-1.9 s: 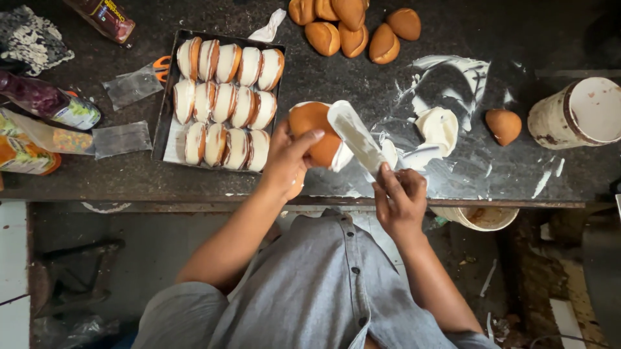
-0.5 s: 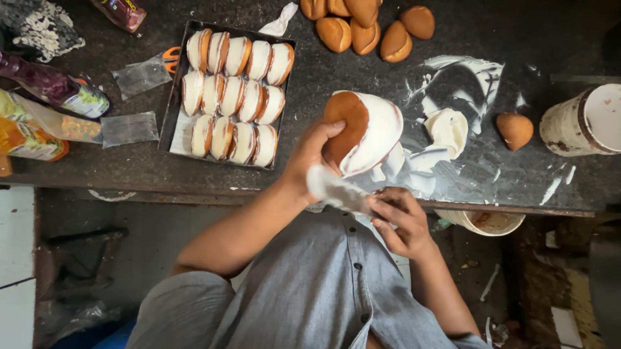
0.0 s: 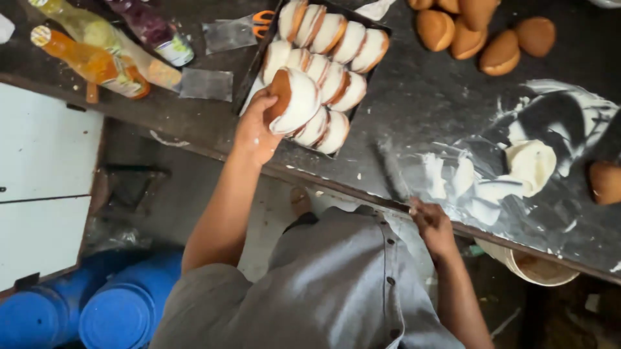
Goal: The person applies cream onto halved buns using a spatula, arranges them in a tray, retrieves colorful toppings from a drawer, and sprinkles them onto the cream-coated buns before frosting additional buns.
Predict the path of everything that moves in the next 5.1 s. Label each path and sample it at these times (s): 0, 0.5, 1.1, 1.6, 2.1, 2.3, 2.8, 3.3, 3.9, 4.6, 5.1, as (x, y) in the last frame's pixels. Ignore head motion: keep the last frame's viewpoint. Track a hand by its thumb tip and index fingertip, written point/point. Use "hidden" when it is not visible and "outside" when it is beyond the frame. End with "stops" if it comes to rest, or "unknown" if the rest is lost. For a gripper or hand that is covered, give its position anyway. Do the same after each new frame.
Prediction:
long metal spatula with black handle: (399, 186) (365, 103) (338, 102) (358, 107) (401, 130) (405, 139) (487, 225) (418, 219) (439, 174) hidden hidden
split bun with cream: (292, 101) (311, 125) (294, 129) (256, 94) (260, 101) (257, 99) (261, 102) (261, 102) (261, 102) hidden hidden
left hand: (272, 102)/(278, 88) (291, 127)/(294, 110) (296, 145)/(304, 123) (262, 97)/(263, 87) (269, 103)/(264, 97) (265, 104)/(244, 85) (342, 170)/(325, 176) (429, 176)/(419, 162) (353, 225)/(351, 212) outside outside
right hand: (413, 213)/(415, 198) (339, 129)/(345, 101) (312, 135)/(319, 108) (335, 134)/(344, 109) (372, 150)/(384, 128) (382, 158)/(392, 134) (477, 251)/(494, 228) (428, 230)/(422, 203) (440, 184)/(440, 167) outside outside

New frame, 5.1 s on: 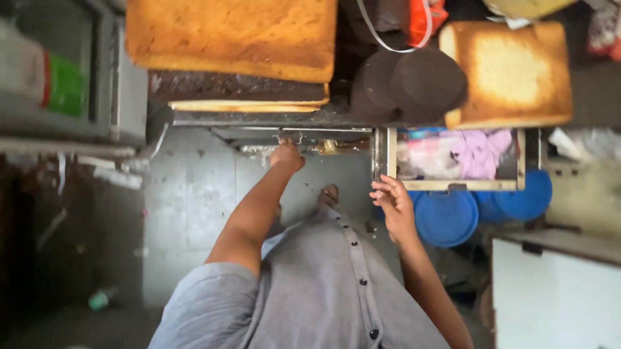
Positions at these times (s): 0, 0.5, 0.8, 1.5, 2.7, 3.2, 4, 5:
white-edged drawer full of packets: (291, 143) (293, 164) (284, 183) stops
handful of red candied bits: hidden hidden hidden (332, 195) (209, 250) (216, 246) (246, 224) (235, 308)
left hand: (301, 159)/(288, 141) (307, 227)/(296, 217) (273, 247)/(277, 243) (242, 241)/(252, 232) (193, 237)/(214, 230) (203, 232)/(224, 226) (237, 205)/(248, 204) (201, 347)/(181, 340)
right hand: (379, 194)/(382, 177) (332, 187)/(328, 186) (318, 202)/(318, 198) (327, 203)/(325, 198) (264, 210)/(264, 209) (258, 210)/(258, 208) (241, 214)/(231, 211) (215, 307)/(201, 319)

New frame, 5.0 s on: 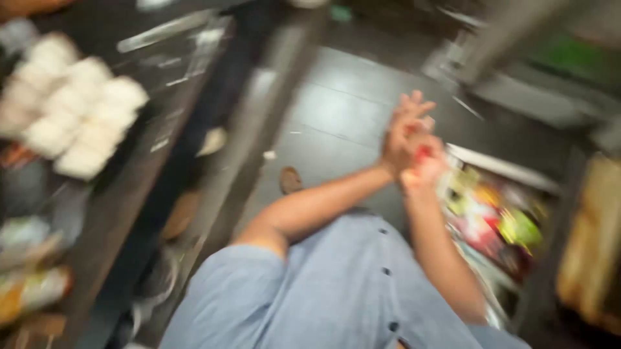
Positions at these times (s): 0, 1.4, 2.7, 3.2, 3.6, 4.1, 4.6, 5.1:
handful of red candied bits: (422, 154) (36, 89) outside (2, 24) (20, 55) outside outside (8, 127)
handful of green candied bits: hidden hidden outside outside (16, 55) outside outside (4, 128)
left hand: (427, 122)/(429, 105) outside outside outside/(7, 141) outside/(13, 143) outside/(15, 168) (10, 191)/(24, 177) (25, 182)/(39, 170)
right hand: (418, 134)/(409, 119) (30, 82)/(18, 92) outside (7, 22)/(9, 28) (36, 54)/(37, 58) (4, 94)/(4, 95) (7, 132)/(9, 135) (35, 129)/(34, 128)

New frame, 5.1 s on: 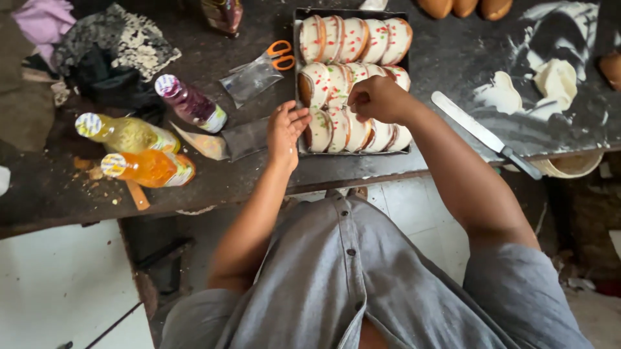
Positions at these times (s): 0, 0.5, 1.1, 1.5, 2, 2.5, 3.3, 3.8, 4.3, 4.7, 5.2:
long metal spatula with black handle: (485, 136) (485, 136) (485, 136) (485, 136) (485, 136) (485, 136) (485, 136) (509, 133) (509, 128) (529, 132) (519, 121)
handful of red candied bits: (356, 104) (392, 103) (420, 109) (415, 100) (354, 80) stops
handful of green candied bits: (356, 104) (392, 103) (419, 109) (415, 100) (346, 87) stops
left hand: (283, 108)/(293, 103) (288, 103)/(298, 98) (306, 102)/(316, 98) (299, 106)/(307, 101) (291, 102)/(299, 98) (273, 107)/(282, 101) (362, 102)/(355, 67) (471, 136)/(474, 126) (491, 135)/(484, 126) (471, 71)/(461, 65) (441, 1)/outside
right hand: (356, 112)/(352, 107) (395, 112)/(390, 105) (428, 117)/(421, 112) (428, 110)/(421, 104) (427, 23)/(424, 24) outside (353, 99)/(334, 80) (467, 147)/(484, 115) (492, 132)/(488, 117) (520, 141)/(513, 135) (503, 137)/(515, 116)

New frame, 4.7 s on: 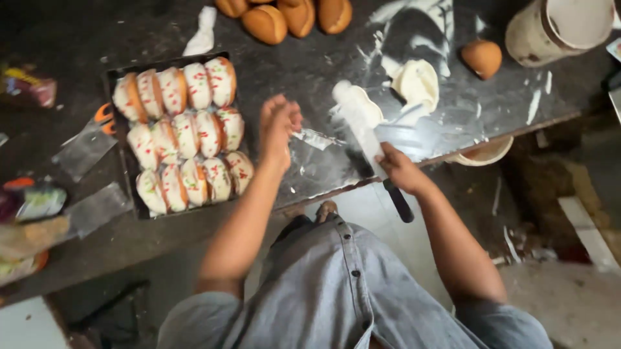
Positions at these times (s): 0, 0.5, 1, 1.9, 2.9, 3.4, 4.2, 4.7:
long metal spatula with black handle: (373, 153) (378, 132) (380, 164) (425, 179) (412, 192) (417, 185) (420, 204) (420, 213)
split golden bun: (264, 24) (262, 23) (280, 61) (333, 174) (358, 208) (341, 222) (345, 194) (342, 163)
left hand: (288, 107)/(284, 99) (276, 23)/(241, 24) (286, 62)/(271, 54) (321, 172)/(327, 160) (341, 195)/(365, 182) (333, 217)/(358, 193) (335, 174)/(348, 173) (323, 162)/(326, 151)
right hand: (377, 159)/(373, 152) (377, 149)/(382, 127) (401, 195)/(395, 173) (436, 192)/(430, 182) (411, 193)/(393, 177) (417, 189)/(403, 179) (418, 198)/(411, 180) (423, 209)/(409, 193)

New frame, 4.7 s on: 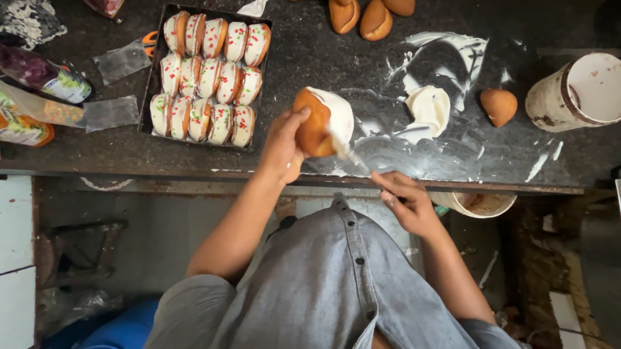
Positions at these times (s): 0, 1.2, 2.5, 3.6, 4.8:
long metal spatula with black handle: (367, 170) (375, 167) (388, 157) (376, 163) (358, 152)
split golden bun: (322, 122) (327, 133) (314, 232) (331, 129) (240, 67)
left hand: (304, 111)/(313, 108) (317, 127)/(326, 111) (307, 222)/(343, 209) (310, 114)/(325, 109) (228, 61)/(223, 54)
right hand: (381, 194)/(374, 173) (379, 193)/(385, 170) (389, 177)/(392, 160) (390, 198)/(383, 176) (363, 171)/(363, 153)

